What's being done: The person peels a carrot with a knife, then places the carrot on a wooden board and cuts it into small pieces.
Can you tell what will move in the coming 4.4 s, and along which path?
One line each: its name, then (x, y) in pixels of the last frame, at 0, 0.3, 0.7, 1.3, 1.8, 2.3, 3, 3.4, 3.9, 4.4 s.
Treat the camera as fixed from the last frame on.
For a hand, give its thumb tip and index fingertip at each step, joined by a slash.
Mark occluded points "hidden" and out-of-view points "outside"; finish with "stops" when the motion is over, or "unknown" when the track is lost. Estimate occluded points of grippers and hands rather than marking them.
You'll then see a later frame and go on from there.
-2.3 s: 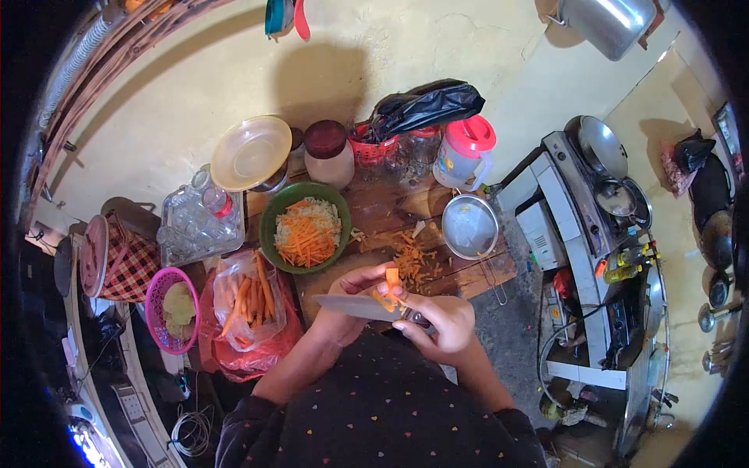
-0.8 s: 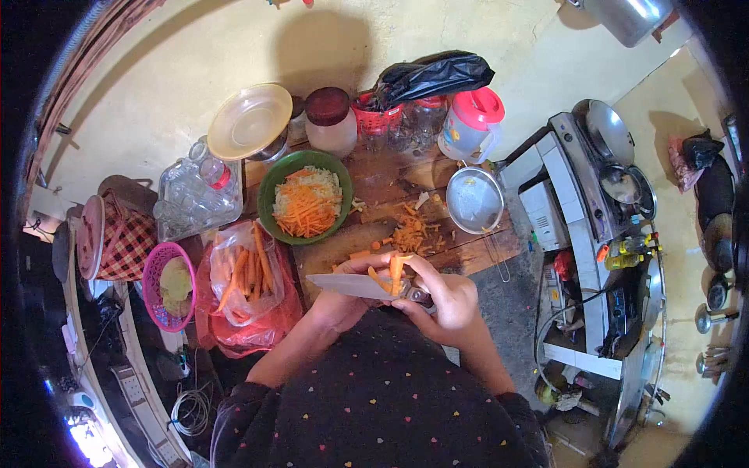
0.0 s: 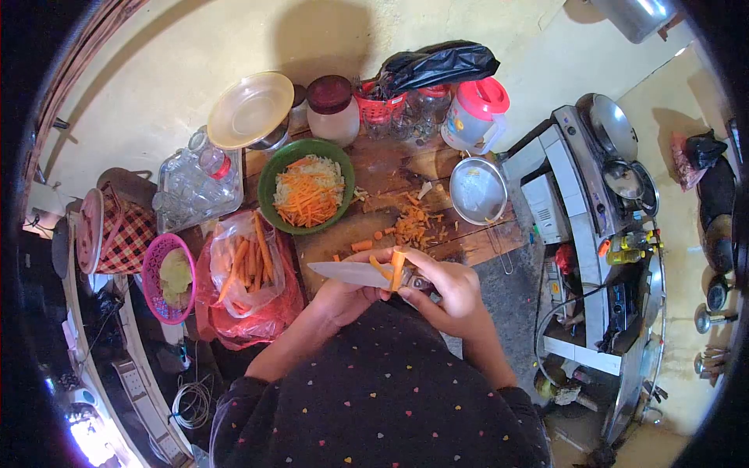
kitchen knife: (360, 274) (362, 267) (363, 252) (368, 242) (418, 216) (377, 260) (366, 279) (365, 286) stops
slim carrot piece: (398, 268) (395, 271) (389, 272) (389, 270) (393, 255) (397, 251) (386, 251) stops
left hand: (371, 268)/(396, 251) (374, 269)/(392, 252) (378, 265)/(391, 253) (380, 260)/(390, 252) (382, 255)/(392, 237) (387, 261)/(396, 234) (377, 255)/(385, 232) stops
right hand: (408, 292)/(408, 252) (404, 288)/(407, 249) (403, 277)/(408, 246) (405, 272)/(408, 244) (438, 245)/(448, 227) (412, 284)/(413, 254) (407, 296)/(402, 260) stops

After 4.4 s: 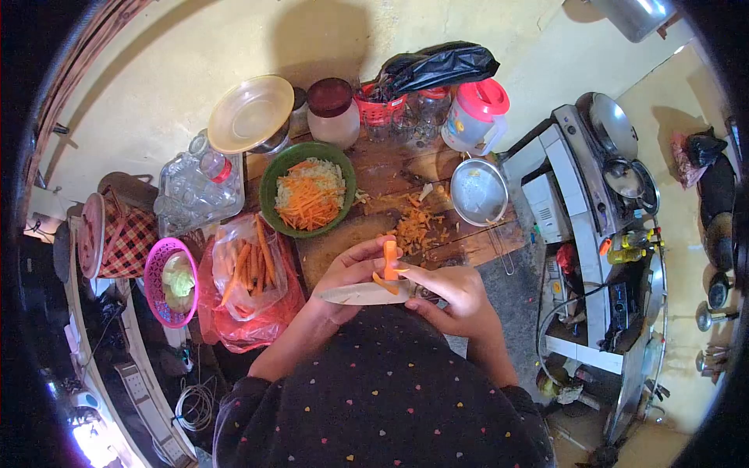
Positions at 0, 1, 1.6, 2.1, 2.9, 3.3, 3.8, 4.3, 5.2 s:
kitchen knife: (370, 292) (363, 294) (363, 289) (393, 227) (361, 279) (392, 226) (371, 270) (387, 246) (365, 292)
slim carrot piece: (390, 259) (394, 266) (395, 272) (392, 276) (392, 282) (394, 274) (400, 283) (398, 275) (396, 270)
left hand: (379, 261)/(389, 239) (383, 273)/(394, 251) (371, 273)/(392, 258) (380, 277)/(395, 255) (372, 280)/(390, 261) (382, 273)/(394, 251) (391, 279)/(398, 258) (390, 273)/(396, 252) (375, 275)/(393, 254)
right hand: (409, 306)/(404, 269) (406, 309)/(404, 280) (405, 304)/(409, 260) (422, 269)/(431, 236) (406, 295)/(410, 258) (424, 265)/(430, 236) (412, 289)/(415, 255) (417, 279)/(426, 248) (406, 308)/(407, 274)

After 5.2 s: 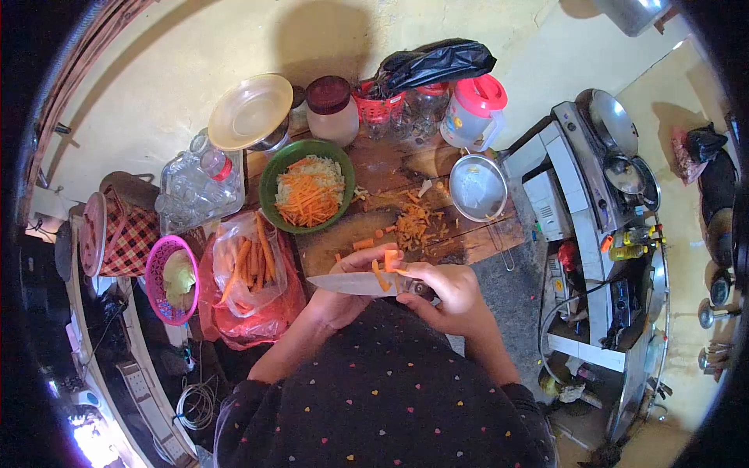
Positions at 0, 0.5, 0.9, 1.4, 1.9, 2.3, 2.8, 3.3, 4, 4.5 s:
kitchen knife: (360, 283) (368, 300) (363, 295) (360, 292) (360, 282) (361, 290) (359, 267) (360, 253) (422, 202) (424, 201)
slim carrot piece: (392, 262) (394, 270) (393, 274) (391, 276) (392, 285) (389, 290) (389, 283) (389, 277) (381, 251) (332, 248)
left hand: (371, 267)/(390, 247) (378, 272)/(397, 255) (373, 273)/(391, 258) (371, 273)/(394, 260) (375, 290)/(390, 264) (362, 287)/(385, 267) (375, 279)/(385, 258) (377, 274)/(388, 253) (368, 254)/(381, 231) (357, 241)/(367, 226)
right hand: (402, 300)/(403, 265) (409, 313)/(413, 253) (407, 309)/(411, 262) (403, 305)/(406, 264) (403, 300)/(404, 266) (406, 299)/(401, 268) (402, 286)/(399, 258) (398, 275)/(398, 251) (442, 231)/(443, 219) (439, 232)/(446, 218)

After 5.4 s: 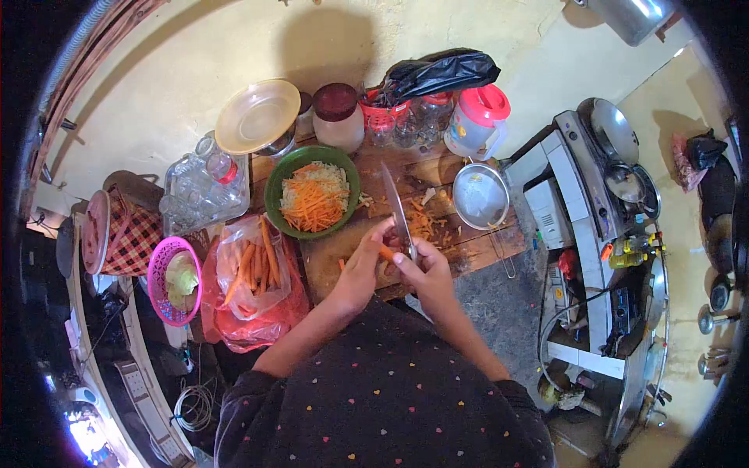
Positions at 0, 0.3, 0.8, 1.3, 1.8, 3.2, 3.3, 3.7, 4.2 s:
kitchen knife: (399, 214) (428, 201) (384, 232) (376, 240) (379, 235) (382, 269) (378, 271) (381, 262) (383, 263)
slim carrot piece: (386, 252) (401, 244) (402, 228) (403, 231) (405, 253) (410, 254) stops
left hand: (375, 235)/(395, 224) (386, 248)/(398, 234) (381, 242)/(395, 234) (382, 253)/(390, 245) (391, 258)/(401, 249) (391, 267)/(404, 255) stops
right hand: (397, 254)/(395, 242) (415, 247)/(411, 232) (409, 261)/(423, 215) (406, 264)/(421, 218) (409, 263)/(419, 226) (416, 286)/(428, 232) (413, 287)/(422, 236) (413, 281)/(423, 240) (415, 281)/(424, 238)

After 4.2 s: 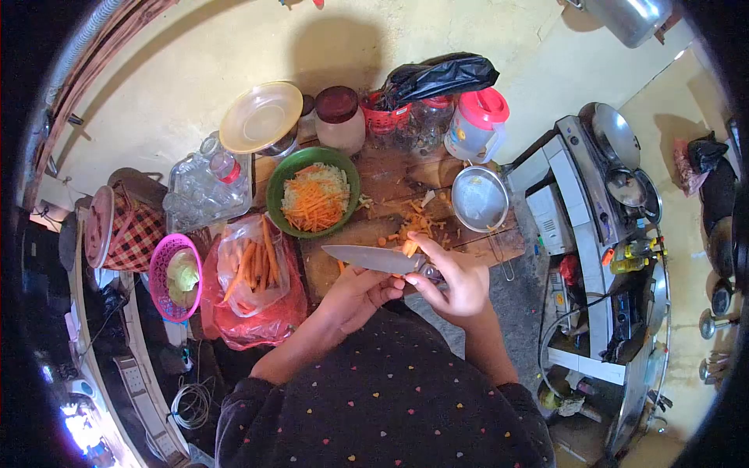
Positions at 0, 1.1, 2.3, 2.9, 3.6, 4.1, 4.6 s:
kitchen knife: (377, 259) (398, 207) (373, 232) (422, 211) (416, 236) (386, 266) (401, 240)
slim carrot piece: (408, 250) (396, 240) (388, 247) (366, 232) (316, 268) (318, 266) (323, 266)
thick carrot piece: hidden (365, 251) (365, 251) (365, 251) (365, 251) (365, 251) (366, 235)
left hand: (386, 265)/(398, 257) (386, 254)/(398, 243) (383, 257)/(395, 251) (372, 256)/(373, 240) (325, 275)/(318, 269) (326, 270)/(321, 258) (369, 241)/(369, 229)
right hand: (409, 277)/(418, 234) (424, 247)/(429, 218) (404, 254)/(413, 228) (429, 240)/(440, 223) (421, 258)/(435, 240) (392, 285)/(405, 284) (415, 264)/(426, 253)

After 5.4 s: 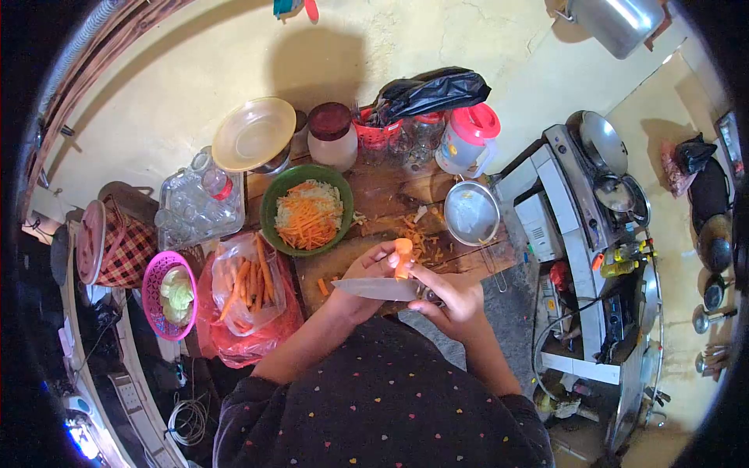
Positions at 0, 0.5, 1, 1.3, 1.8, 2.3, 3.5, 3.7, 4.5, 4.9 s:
kitchen knife: (382, 289) (376, 286) (374, 292) (372, 288) (367, 290) (369, 287) (375, 306) (373, 305) (372, 317) (369, 320)
thick carrot piece: (403, 256) (404, 256) (401, 264) (402, 264) (398, 268) (399, 274) (400, 280) stops
left hand: (392, 258)/(402, 245) (391, 260)/(403, 248) (391, 268)/(399, 252) (387, 272)/(398, 257) (383, 274)/(394, 258) (382, 283)/(398, 267) (391, 274)/(398, 264) (391, 278)/(398, 266) (384, 282)/(397, 266) unknown
right hand: (409, 306)/(413, 267) (404, 302)/(408, 268) (405, 307)/(412, 271) (403, 309)/(410, 273) (400, 310)/(406, 276) (402, 305)/(411, 261) (408, 321)/(418, 266) (410, 320)/(421, 264) (408, 329)/(416, 281) (410, 330)/(411, 290)

